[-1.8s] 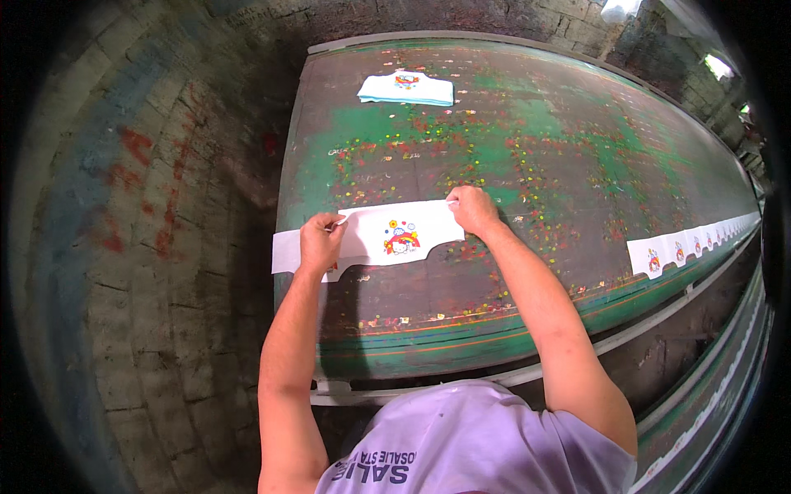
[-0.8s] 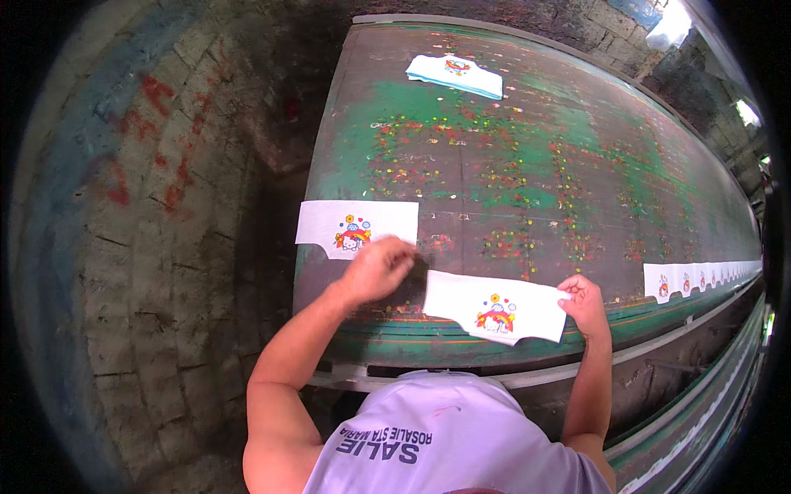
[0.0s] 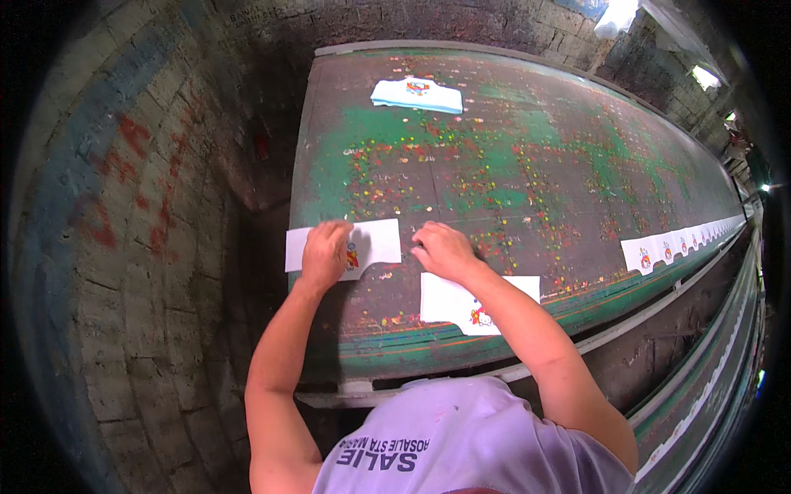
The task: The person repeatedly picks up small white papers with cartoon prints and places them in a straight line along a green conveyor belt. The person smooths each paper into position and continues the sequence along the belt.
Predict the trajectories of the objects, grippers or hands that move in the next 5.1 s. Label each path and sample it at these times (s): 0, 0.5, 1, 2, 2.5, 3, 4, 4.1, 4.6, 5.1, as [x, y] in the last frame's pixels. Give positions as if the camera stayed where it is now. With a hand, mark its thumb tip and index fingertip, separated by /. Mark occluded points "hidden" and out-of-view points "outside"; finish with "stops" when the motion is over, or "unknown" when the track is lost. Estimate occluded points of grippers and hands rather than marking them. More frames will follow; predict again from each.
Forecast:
white cartoon-printed piece: [347, 248] [341, 251] [345, 251] [493, 305] [511, 306] [504, 305] [607, 280] [636, 271] [660, 254] [657, 251]
left hand: [343, 243]/[347, 226] [316, 247]/[317, 222] [316, 242]/[321, 227] [422, 284]/[414, 268] [471, 310]/[472, 280] [452, 318]/[443, 294] [533, 267]/[537, 261] [570, 267]/[574, 261] [611, 254]/[607, 238] [610, 253]/[606, 236]
right hand: [416, 252]/[420, 242] [376, 253]/[380, 249] [381, 232]/[382, 230] [526, 286]/[527, 276] [512, 283]/[516, 271] [508, 278]/[507, 272] [597, 290]/[592, 282] [624, 281]/[621, 275] [648, 248]/[644, 245] [641, 247]/[640, 240]

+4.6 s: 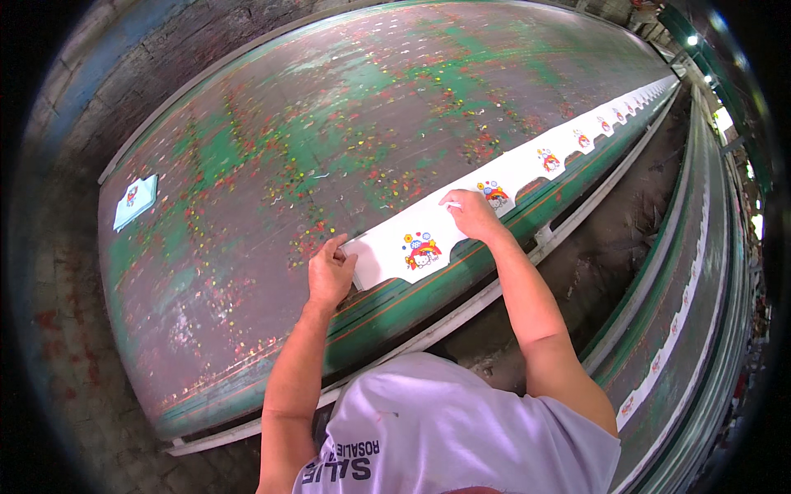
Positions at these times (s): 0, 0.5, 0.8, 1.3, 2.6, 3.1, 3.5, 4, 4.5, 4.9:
white cartoon-printed piece: [412, 246] [410, 245] [413, 243] [407, 242] [480, 201] [477, 201] [519, 218] [536, 168] stops
left hand: [354, 259]/[344, 237] [352, 258]/[340, 236] [355, 253]/[342, 232] [352, 251]/[341, 238] [431, 212]/[418, 196] [426, 210]/[416, 194] [464, 214]/[465, 201] [502, 174]/[493, 167] [498, 173]/[487, 160] [493, 169]/[485, 157]
right hand: [449, 207]/[444, 204] [438, 208]/[433, 199] [439, 206]/[438, 197] [432, 205]/[432, 199] [503, 165]/[499, 164] [500, 184]/[499, 177] [559, 209]/[552, 205] [553, 144]/[549, 144] [544, 144]/[544, 140] [544, 146]/[540, 142]

